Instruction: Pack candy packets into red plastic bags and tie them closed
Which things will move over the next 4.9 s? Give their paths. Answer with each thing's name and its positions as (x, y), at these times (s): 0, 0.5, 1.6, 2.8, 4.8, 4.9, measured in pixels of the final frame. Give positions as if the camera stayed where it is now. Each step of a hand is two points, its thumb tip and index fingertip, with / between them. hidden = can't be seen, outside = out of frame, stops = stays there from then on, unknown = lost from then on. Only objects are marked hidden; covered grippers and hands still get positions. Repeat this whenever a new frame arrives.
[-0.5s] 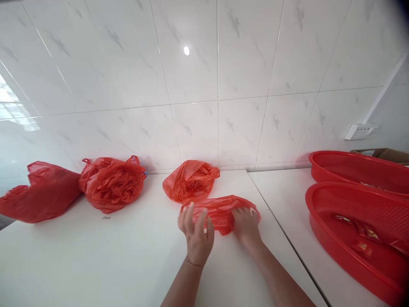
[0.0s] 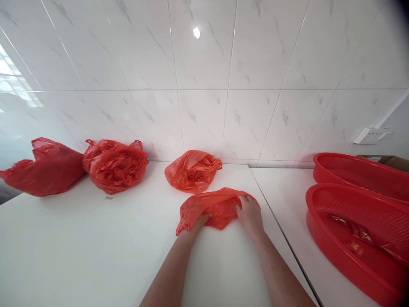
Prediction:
red plastic bag: (217, 209) (223, 216) (222, 218) (224, 215) (227, 219) (227, 218)
bunch of red candy packets: (360, 238) (360, 238) (360, 238) (367, 268) hidden hidden
left hand: (209, 214)/(203, 208) (218, 231)/(217, 219) (202, 201)/(201, 207) (204, 202)/(201, 206) (200, 204)/(201, 209) (201, 204)/(201, 208)
right hand: (239, 205)/(235, 200) (234, 201)/(233, 199) (228, 209)/(224, 205) (355, 294)/(350, 273) unknown

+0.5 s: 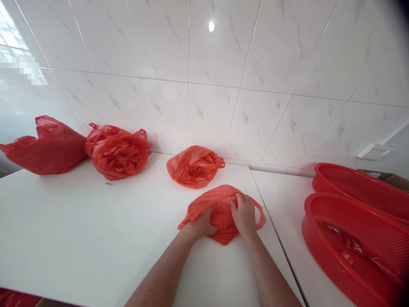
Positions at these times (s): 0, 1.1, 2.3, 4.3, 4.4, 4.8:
bunch of red candy packets: (351, 249) (351, 249) (355, 277) hidden hidden (232, 208)
left hand: (214, 227)/(215, 216) (201, 196)/(200, 202) (203, 198)/(200, 202) (200, 200)/(200, 204) stops
right hand: (233, 200)/(233, 198) (226, 207)/(223, 203) (343, 299)/(339, 279) unknown

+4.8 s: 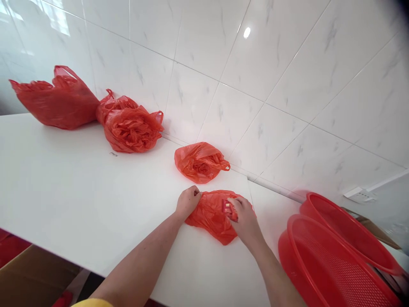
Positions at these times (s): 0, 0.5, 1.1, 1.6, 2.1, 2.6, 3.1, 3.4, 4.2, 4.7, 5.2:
red plastic bag: (214, 215) (219, 212) (220, 212) (220, 210) (242, 187) (231, 209) (233, 195) (232, 196) (220, 203) (226, 196) (222, 194)
bunch of red candy packets: (229, 209) (221, 213) (221, 212) (221, 212) hidden hidden hidden hidden hidden hidden hidden
left hand: (200, 194)/(199, 198) (200, 194)/(199, 197) (204, 192)/(199, 196) (198, 211)/(194, 193) (221, 156)/(214, 144) (210, 170)/(204, 155) (223, 191)/(221, 191) (216, 187)/(213, 185) (202, 187)/(205, 187) (208, 195)/(208, 187) (207, 186)/(213, 182)
right hand: (233, 218)/(228, 200) (232, 221)/(237, 209) (244, 223)/(245, 224) (245, 221)/(248, 229) (290, 198)/(284, 206) (286, 223)/(270, 210) (246, 206)/(241, 201) (254, 210)/(249, 203) (250, 209)/(246, 204) (265, 210)/(270, 208) (223, 209)/(226, 194)

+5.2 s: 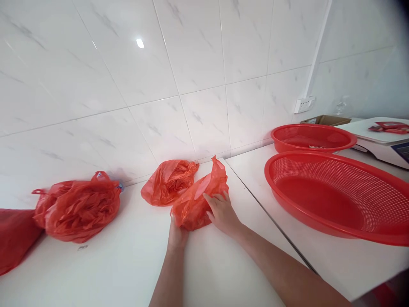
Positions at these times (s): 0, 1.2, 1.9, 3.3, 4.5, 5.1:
red plastic bag: (199, 200) (204, 207) (206, 214) (211, 206) (212, 209) (214, 209)
bunch of red candy packets: hidden hidden (214, 214) (210, 205) stops
left hand: (177, 208)/(185, 197) (187, 212)/(184, 205) (186, 211)/(183, 206) (204, 223)/(196, 208) (195, 222)/(197, 224) (195, 225)/(199, 224)
right hand: (211, 211)/(204, 197) (221, 204)/(225, 188) (215, 218)/(214, 213) (226, 211)/(222, 201) (219, 208)/(221, 207) (225, 203)/(226, 204)

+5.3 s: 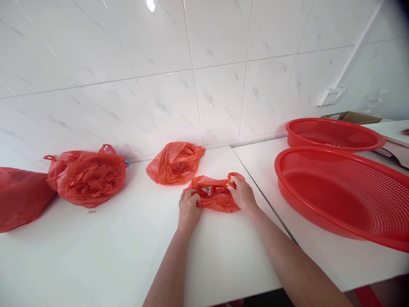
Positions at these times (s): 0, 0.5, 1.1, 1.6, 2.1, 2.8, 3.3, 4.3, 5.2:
left hand: (196, 205)/(200, 205) (197, 206)/(201, 205) (197, 206)/(201, 206) (202, 206)/(202, 206) (204, 205)/(202, 205) (203, 205)/(203, 201) (204, 200)/(198, 205) (192, 203)/(184, 185) (195, 203)/(187, 185)
right hand: (231, 186)/(231, 187) (227, 190)/(220, 186) (226, 186)/(222, 184) (220, 198)/(217, 197) (220, 198)/(219, 197) (222, 187)/(226, 196) (224, 193)/(226, 195) (210, 210)/(218, 216) (221, 191)/(221, 186)

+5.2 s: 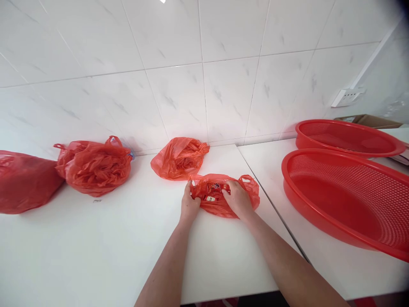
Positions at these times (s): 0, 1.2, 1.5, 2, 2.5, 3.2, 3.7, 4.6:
left hand: (197, 199)/(190, 181) (200, 200)/(193, 181) (201, 200)/(194, 181) (202, 200)/(194, 180) (202, 201)/(195, 181) (202, 202)/(195, 180) (203, 202)/(196, 181) (204, 195)/(192, 180)
right hand: (225, 189)/(225, 184) (230, 188)/(229, 186) (231, 193)/(228, 192) (243, 188)/(237, 186) (244, 188)/(238, 188) (219, 191)/(215, 191) (214, 203)/(217, 203) (248, 188)/(267, 175)

